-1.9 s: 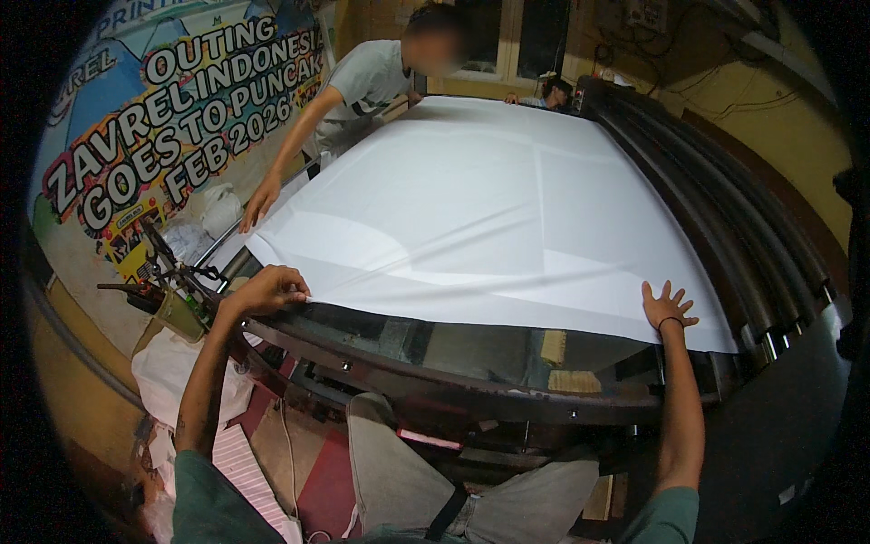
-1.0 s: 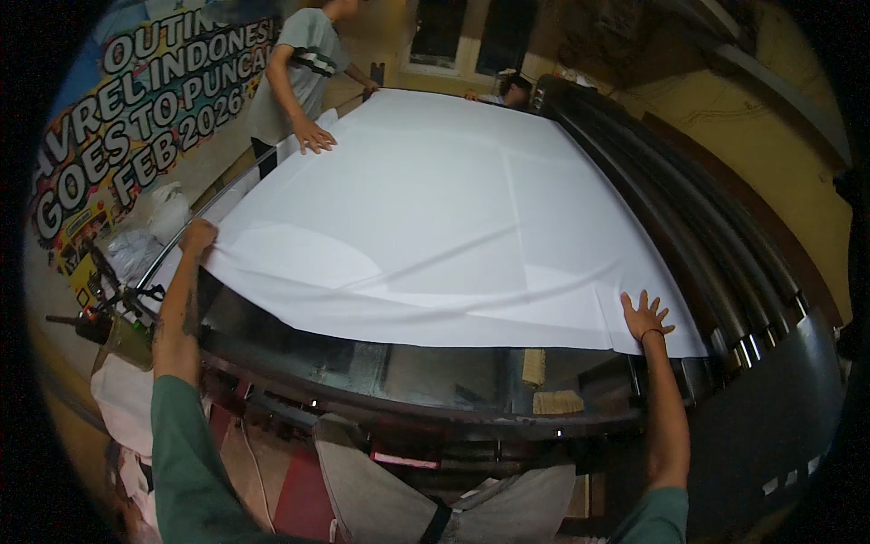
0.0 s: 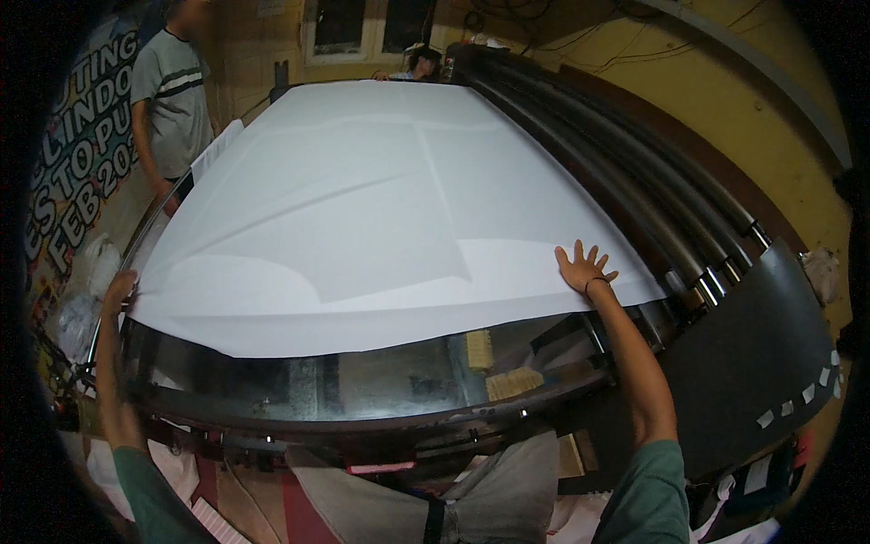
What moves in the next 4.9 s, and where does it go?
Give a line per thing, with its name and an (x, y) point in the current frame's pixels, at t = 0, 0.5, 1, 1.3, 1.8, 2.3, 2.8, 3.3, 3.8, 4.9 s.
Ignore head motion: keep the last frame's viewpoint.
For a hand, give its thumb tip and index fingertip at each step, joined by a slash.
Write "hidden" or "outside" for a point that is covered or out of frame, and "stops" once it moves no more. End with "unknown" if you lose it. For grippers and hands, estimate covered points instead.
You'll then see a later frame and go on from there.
left hand: (132, 274)/(132, 282) (122, 296)/(122, 301) (106, 302)/(107, 302) (116, 296)/(104, 286) (298, 367)/(291, 323) (305, 320)/(293, 278) (454, 312)/(430, 267) (404, 287)/(373, 242) unknown

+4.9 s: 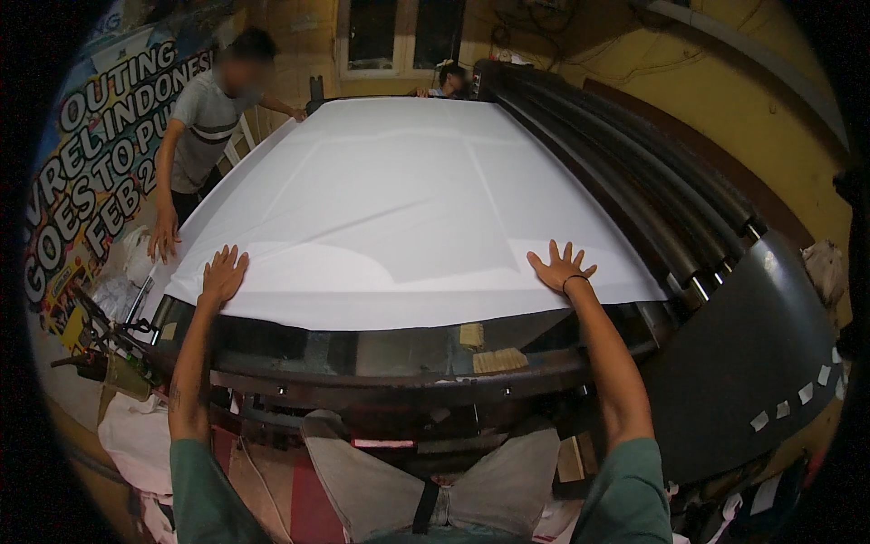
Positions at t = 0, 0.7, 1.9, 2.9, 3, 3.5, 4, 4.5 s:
large white fabric sheet: (401, 194) (382, 197) (377, 208) (378, 206) (378, 206) (378, 202) (390, 197) (390, 198)
left hand: (247, 259)/(231, 247) (230, 274)/(215, 263) (198, 280)/(188, 269) (355, 340)/(347, 298) (364, 352)/(355, 310) (358, 336)/(354, 313) (459, 293)/(435, 253) (447, 313)/(425, 265)

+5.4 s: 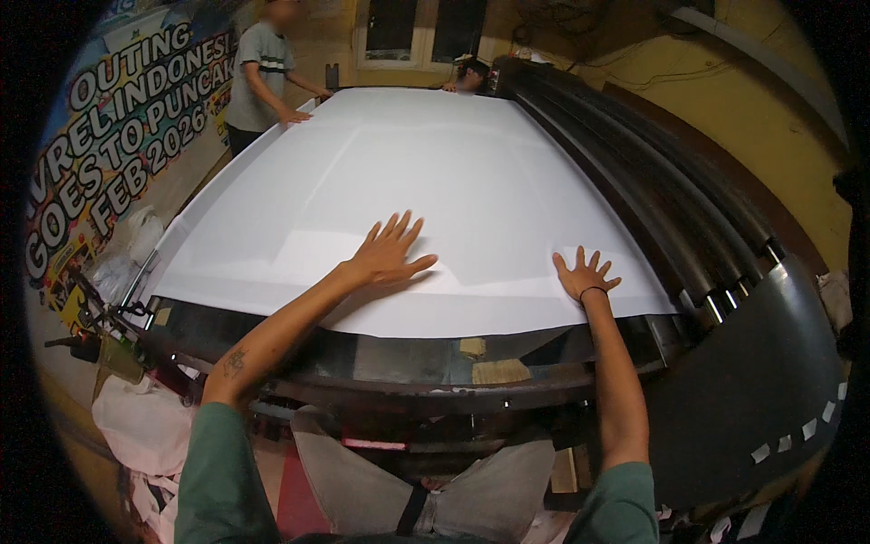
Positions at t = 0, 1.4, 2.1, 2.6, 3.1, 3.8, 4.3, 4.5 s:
large white fabric sheet: (401, 190) (378, 213) stops

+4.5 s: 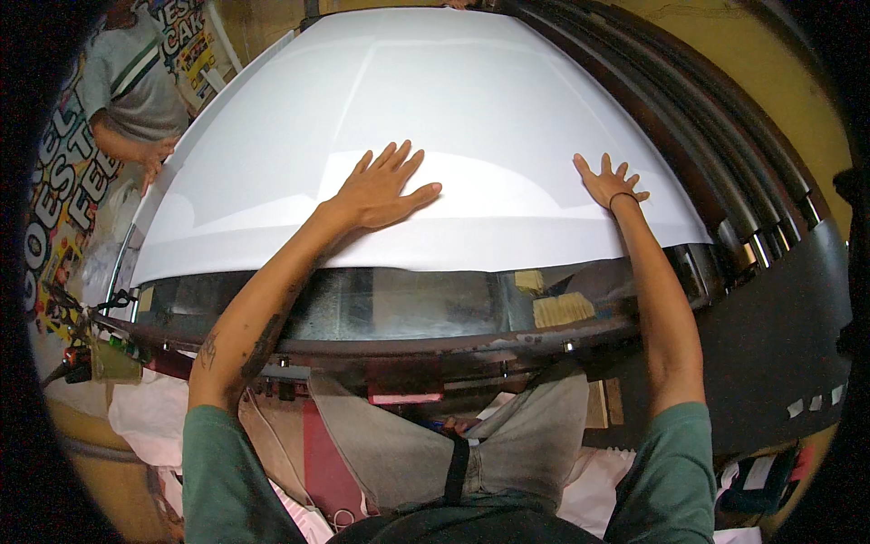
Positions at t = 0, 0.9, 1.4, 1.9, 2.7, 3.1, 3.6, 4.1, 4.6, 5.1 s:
left hand: (438, 194)/(412, 151) (443, 202)/(422, 158) (453, 208)/(430, 161) (443, 201)/(424, 153) (384, 160)/(391, 133) (381, 168)/(395, 143) (408, 176)/(410, 152) (438, 169)/(418, 159) (462, 160)/(423, 176) (448, 178)/(432, 174)

